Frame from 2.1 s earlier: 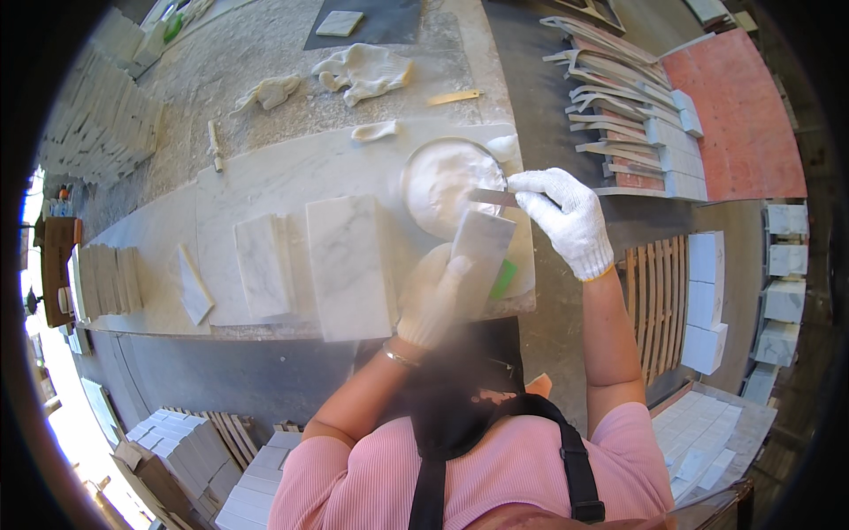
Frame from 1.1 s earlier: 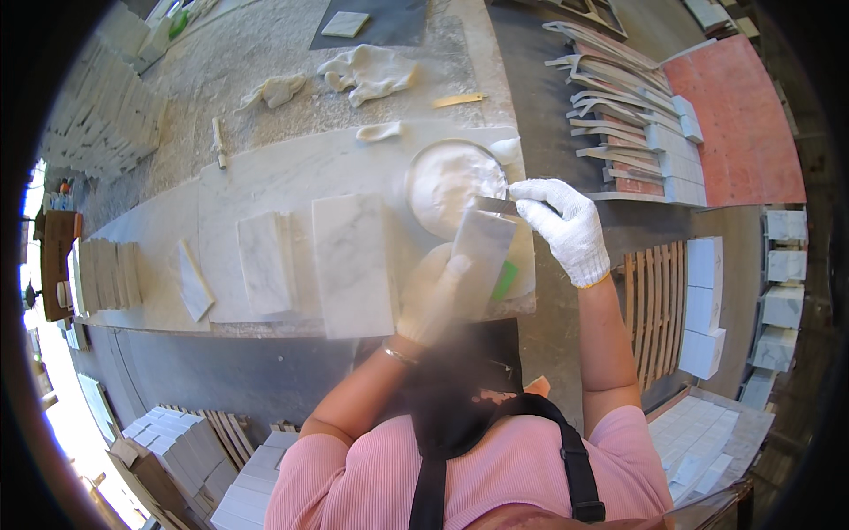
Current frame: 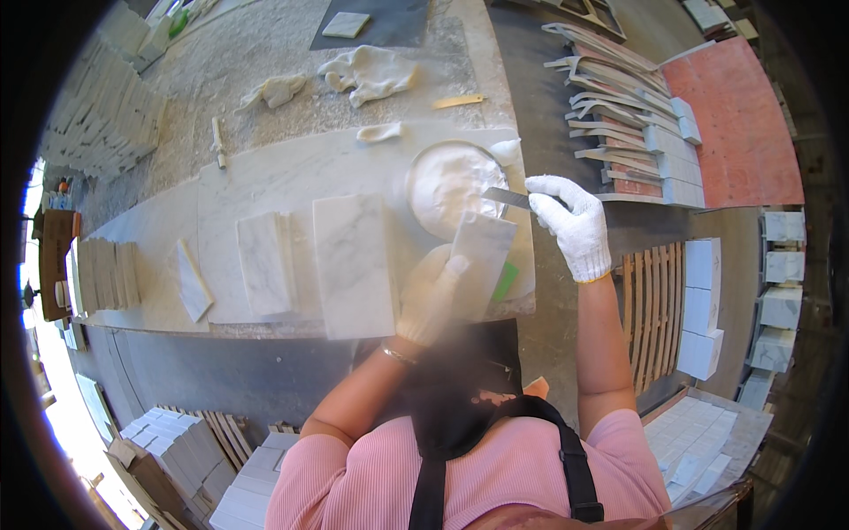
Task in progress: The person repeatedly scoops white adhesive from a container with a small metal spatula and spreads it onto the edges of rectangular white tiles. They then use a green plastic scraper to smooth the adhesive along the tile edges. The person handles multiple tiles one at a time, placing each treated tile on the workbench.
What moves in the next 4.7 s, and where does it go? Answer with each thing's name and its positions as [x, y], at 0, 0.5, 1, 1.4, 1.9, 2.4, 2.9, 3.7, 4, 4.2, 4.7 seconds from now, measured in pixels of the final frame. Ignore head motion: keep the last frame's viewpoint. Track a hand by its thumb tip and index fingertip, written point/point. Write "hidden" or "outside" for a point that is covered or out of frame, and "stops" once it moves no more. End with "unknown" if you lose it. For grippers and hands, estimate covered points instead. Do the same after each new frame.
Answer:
small flat metal spatula blade: [509, 199] [504, 202] [504, 202] [504, 202] [504, 202] [504, 202] [504, 202] [504, 202] [504, 202] [500, 203] [490, 194]
small white squeeze bottle: [505, 151] [505, 151] [547, 160] [525, 225] [520, 225] [519, 225] [519, 224] [502, 141] stops
left hand: [463, 260]/[465, 249] [461, 260]/[463, 253] [460, 259]/[464, 252] [460, 256]/[465, 250] [461, 257]/[466, 249] [462, 257]/[466, 249] [461, 257]/[466, 253] [462, 257]/[476, 257] [453, 250]/[483, 248] [463, 263]/[469, 254] [467, 267]/[469, 262]
right hand: [533, 200]/[529, 182] [519, 160]/[535, 145] [534, 178]/[536, 155] [514, 243]/[510, 206] [508, 241]/[504, 204] [507, 236]/[506, 214] [508, 241]/[504, 205] [496, 153]/[494, 136] [523, 150]/[524, 134] [522, 192]/[527, 177] [511, 192]/[507, 177]

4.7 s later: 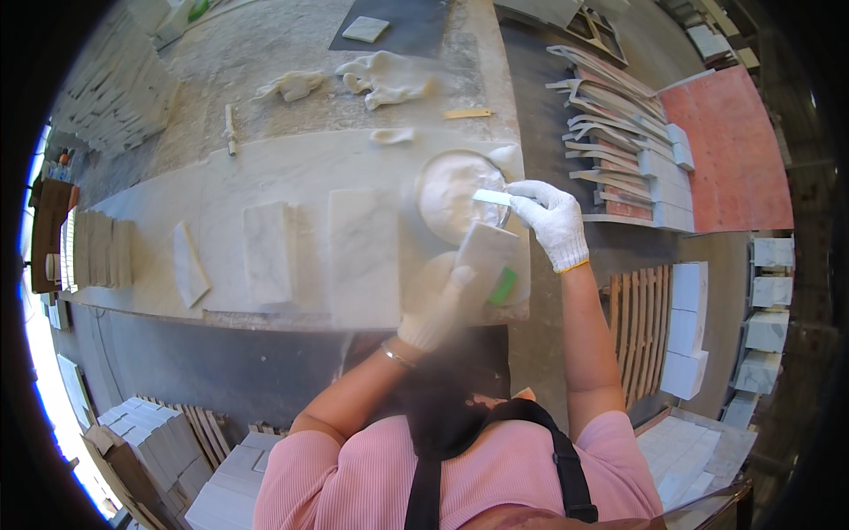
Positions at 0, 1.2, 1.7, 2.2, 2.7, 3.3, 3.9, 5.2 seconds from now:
small white squeeze bottle: [504, 156] [504, 156] [504, 156] [506, 156] [543, 171] [534, 236] [532, 235] [508, 159]
right hand: [513, 202]/[509, 188] [524, 219]/[518, 203] [505, 203]/[506, 191] [502, 162]/[513, 144] [536, 183]/[535, 168] [523, 252]/[522, 226] [522, 248]/[520, 230] [530, 181]/[534, 173]

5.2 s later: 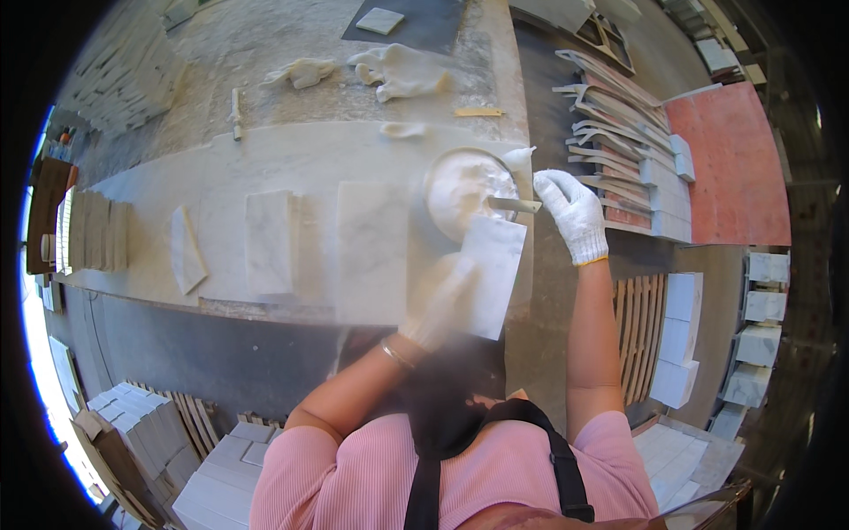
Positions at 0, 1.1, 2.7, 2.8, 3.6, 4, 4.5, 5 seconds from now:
rectangular white marble tile: [488, 277] [491, 254] [387, 264] [391, 265] [399, 267] stops
small flat metal spatula blade: [513, 204] hidden [475, 262] [454, 255] [442, 273] [436, 274] [426, 271] [400, 307]
left hand: [469, 264]/[478, 264] [467, 248]/[496, 249] [382, 235]/[385, 188] [389, 232]/[393, 188] [410, 223]/[418, 189] stops
right hand: [538, 184]/[541, 176] [514, 202]/[513, 193] [496, 273]/[492, 259] [479, 265]/[472, 245] [471, 297]/[464, 267] [462, 297]/[455, 267] [461, 284]/[445, 261] [431, 322]/[419, 298]

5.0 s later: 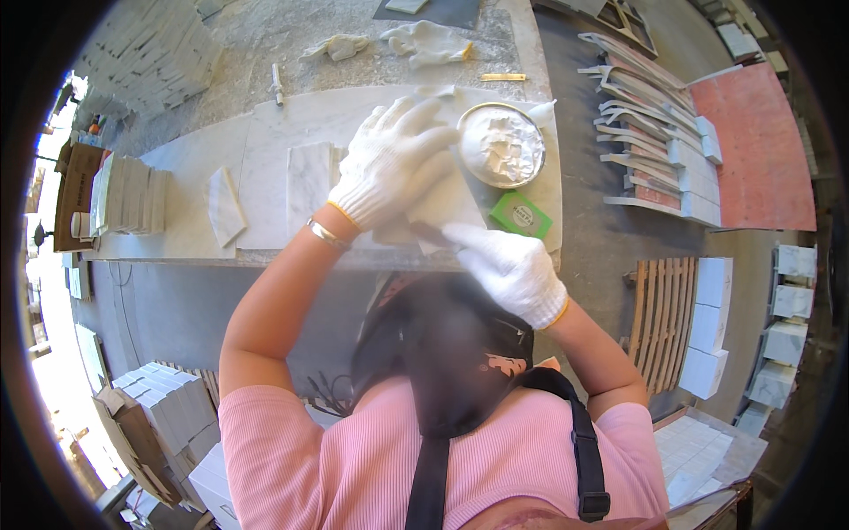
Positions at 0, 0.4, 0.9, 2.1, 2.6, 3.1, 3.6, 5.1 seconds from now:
rectangular white marble tile: [435, 203] [435, 204] [434, 203] [429, 180] stops
small flat metal spatula blade: [435, 236] [467, 200] [447, 234] [508, 210] [428, 184] [418, 180] [421, 184] [438, 203]
left hand: [446, 161]/[449, 136] [447, 162]/[452, 135] [446, 159]/[449, 135] [415, 192]/[427, 168] [419, 171]/[427, 158] [428, 172]/[425, 158] [415, 170]/[431, 158] [414, 170]/[426, 157]
right hand: [465, 253]/[453, 228] [500, 222]/[487, 195] [483, 241]/[467, 222] [527, 227]/[522, 202] [466, 188]/[448, 166] [459, 185]/[438, 166] [463, 188]/[441, 170] [480, 205]/[459, 187]

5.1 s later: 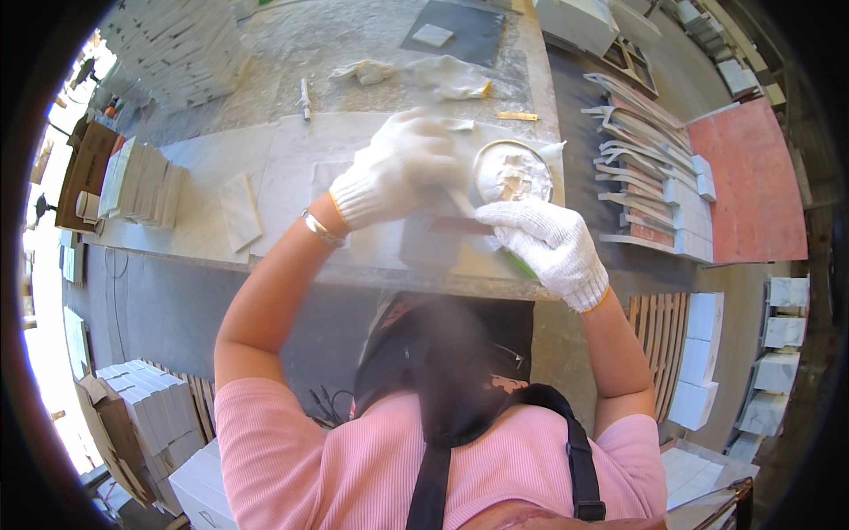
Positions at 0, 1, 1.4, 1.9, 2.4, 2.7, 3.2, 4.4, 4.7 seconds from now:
small flat metal spatula blade: [463, 227] [471, 229] [479, 218] [492, 211] [501, 213] [486, 209] [504, 213] [505, 216] [492, 212]
right hand: [500, 232]/[483, 214] [512, 241]/[495, 220] [511, 240]/[501, 213] [514, 250]/[510, 216] [521, 253]/[519, 219] [506, 241]/[504, 201] [522, 251]/[520, 215] [520, 248]/[521, 213] [509, 239]/[507, 202]

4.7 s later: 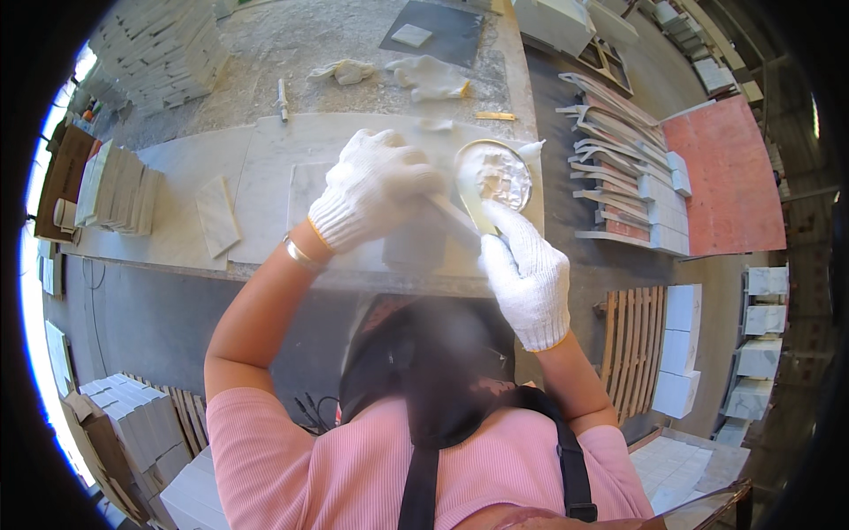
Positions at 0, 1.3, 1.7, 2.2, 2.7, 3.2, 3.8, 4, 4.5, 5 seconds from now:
rectangular white marble tile: [444, 212] [445, 212] [443, 211] [439, 208] [442, 210] [420, 225] stops
small flat metal spatula blade: [476, 211] [490, 218] [476, 212] [470, 212] [486, 208] [476, 227] [454, 254] [463, 248] [448, 244] [448, 240]
left hand: [427, 204]/[428, 193] [412, 197]/[430, 190] [413, 198]/[431, 190] [425, 198]/[428, 187] [409, 201]/[422, 188] [403, 255]/[414, 225] [423, 266]/[418, 192] [424, 266]/[418, 191] [420, 264]/[420, 192] [416, 259]/[420, 191]
right hand: [494, 238]/[492, 201] [504, 250]/[502, 217] [494, 241]/[493, 205] [488, 240]/[487, 206] [501, 246]/[500, 205] [501, 252]/[493, 220] [476, 277]/[473, 247] [479, 273]/[475, 242] [467, 265]/[466, 237] [461, 265]/[461, 239]

